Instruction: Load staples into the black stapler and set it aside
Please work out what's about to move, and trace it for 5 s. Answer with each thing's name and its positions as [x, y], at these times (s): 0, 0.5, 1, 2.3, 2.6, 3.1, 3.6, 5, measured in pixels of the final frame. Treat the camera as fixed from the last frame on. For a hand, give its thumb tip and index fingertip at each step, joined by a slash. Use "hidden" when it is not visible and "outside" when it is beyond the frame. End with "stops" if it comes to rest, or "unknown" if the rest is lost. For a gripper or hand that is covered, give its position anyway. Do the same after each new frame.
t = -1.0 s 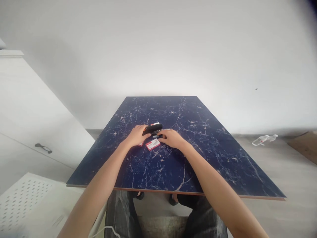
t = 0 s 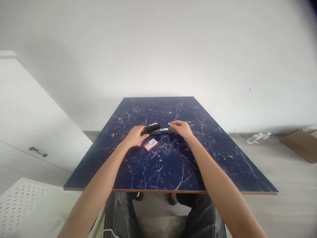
black stapler: [151, 129] [151, 129] [152, 129] [152, 129] [151, 129] [151, 130] [151, 129] [160, 131]
silver strip of staples: [169, 124] [168, 125] [163, 130] [162, 131] [162, 131] [162, 131] hidden hidden
left hand: [149, 134]/[148, 129] [148, 133]/[149, 127] [147, 132]/[149, 126] [148, 132]/[149, 127] [147, 134]/[147, 126] [147, 135]/[145, 125] [147, 135]/[147, 126] [151, 146]/[153, 132]
right hand: [171, 125]/[171, 124] [169, 126]/[170, 125] [164, 130]/[163, 127] [164, 131]/[162, 129] [171, 128]/[167, 127] [169, 132]/[166, 130] [158, 138]/[159, 137] [158, 131]/[164, 133]

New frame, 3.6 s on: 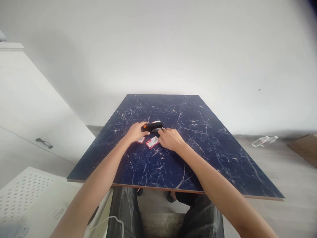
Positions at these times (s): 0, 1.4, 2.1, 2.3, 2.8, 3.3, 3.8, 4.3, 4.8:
black stapler: [153, 127] [163, 129] stops
red and white staple box: [153, 142] [151, 140] [156, 138] stops
red and white staple box: [141, 140] [141, 140] [141, 140] [141, 140] [141, 140] [140, 135] [150, 132] [156, 133] [156, 134]
left hand: [149, 133]/[149, 124] [153, 143]/[155, 130] [158, 143]/[158, 134] [158, 143]/[159, 134] [158, 142]/[159, 133] [141, 140]/[141, 132] [151, 137]/[151, 128] [158, 142]/[157, 128] [157, 138]/[157, 126]
right hand: [161, 136]/[161, 135] [161, 129]/[166, 131] stops

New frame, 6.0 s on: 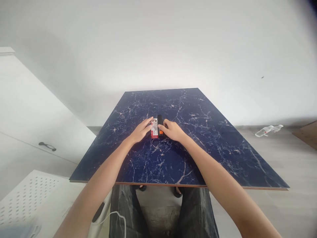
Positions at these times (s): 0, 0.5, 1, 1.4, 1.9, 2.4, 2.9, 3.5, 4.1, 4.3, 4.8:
black stapler: [160, 125] [161, 125] [181, 115] [221, 111] [223, 112] stops
red and white staple box: [155, 136] [155, 134] [176, 124] [215, 119] [214, 123] stops
red and white staple box: [155, 130] [154, 129] [175, 120] [214, 116] [206, 120] [211, 115] [217, 118] [214, 119] stops
small white printed box: [155, 122] [154, 121] [175, 114] [210, 110] [208, 113] stops
left hand: [152, 126]/[154, 117] [157, 140]/[156, 117] [178, 130]/[177, 108] [218, 127]/[215, 107] [208, 128]/[205, 110] [209, 121]/[208, 114] [212, 124]/[213, 116] [160, 127]/[157, 134] [161, 132]/[157, 137] stops
right hand: [160, 125]/[165, 128] [160, 125]/[164, 124] [182, 120]/[183, 111] [222, 117]/[223, 108] [220, 117]/[224, 109] [225, 112]/[223, 111] [230, 111]/[225, 109] [160, 126]/[156, 122] [159, 129]/[157, 132] stops

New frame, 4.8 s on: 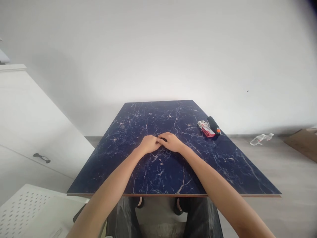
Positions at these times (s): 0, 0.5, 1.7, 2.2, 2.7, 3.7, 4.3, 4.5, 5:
black stapler: [214, 126] [214, 126] [208, 123] [194, 123] [162, 127] [137, 128] [131, 129] stops
red and white staple box: [207, 130] [207, 130] [203, 127] [189, 127] [160, 133] [131, 133] [126, 132] stops
small white printed box: [203, 124] [203, 124] [198, 124] [184, 125] [156, 130] [133, 127] [127, 127] stops
left hand: [161, 142]/[156, 147] [163, 141]/[153, 146] [163, 141]/[153, 145] [163, 141]/[154, 146] [149, 127]/[142, 135] [136, 139]/[135, 126] [126, 132]/[127, 130] [125, 131]/[123, 128] [124, 130]/[127, 128]
right hand: [158, 139]/[157, 141] [204, 121]/[215, 115] [200, 127]/[209, 119] [188, 128]/[195, 119] [160, 134]/[163, 123] [138, 134]/[138, 126] [134, 141]/[130, 133] [138, 140]/[131, 136] [138, 141]/[131, 137]

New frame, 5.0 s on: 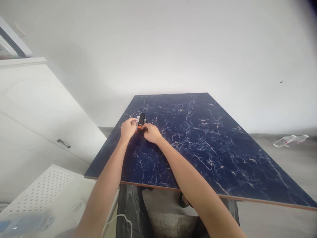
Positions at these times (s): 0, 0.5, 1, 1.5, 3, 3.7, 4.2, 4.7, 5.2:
left hand: [133, 122]/[136, 120] [130, 125]/[133, 121] [134, 124]/[133, 119] [135, 124]/[142, 121] [138, 123]/[135, 119] [134, 120]/[132, 118] [142, 127]/[141, 127] stops
right hand: [147, 133]/[140, 130] [153, 125]/[148, 123] [154, 124]/[151, 121] [153, 126]/[152, 118] [146, 123]/[144, 113] [150, 119]/[147, 117] stops

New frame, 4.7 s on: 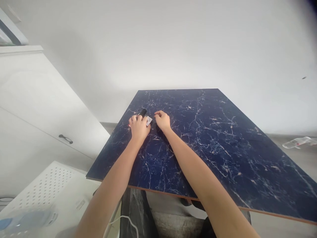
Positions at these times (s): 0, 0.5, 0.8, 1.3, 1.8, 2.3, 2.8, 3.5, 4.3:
left hand: [148, 124]/[148, 122] [148, 124]/[147, 123] [146, 126]/[144, 127] [146, 126]/[145, 125] [157, 125]/[156, 125] [185, 134]/[188, 126] [185, 137]/[187, 132] [185, 139]/[187, 134] [163, 117]/[166, 114]
right hand: [158, 116]/[154, 115] [157, 116]/[154, 114] [157, 116]/[154, 115] [160, 117]/[156, 115] [193, 130]/[188, 128] [189, 132]/[185, 129] [191, 133]/[186, 133] [191, 134]/[187, 136] [191, 134]/[187, 136]

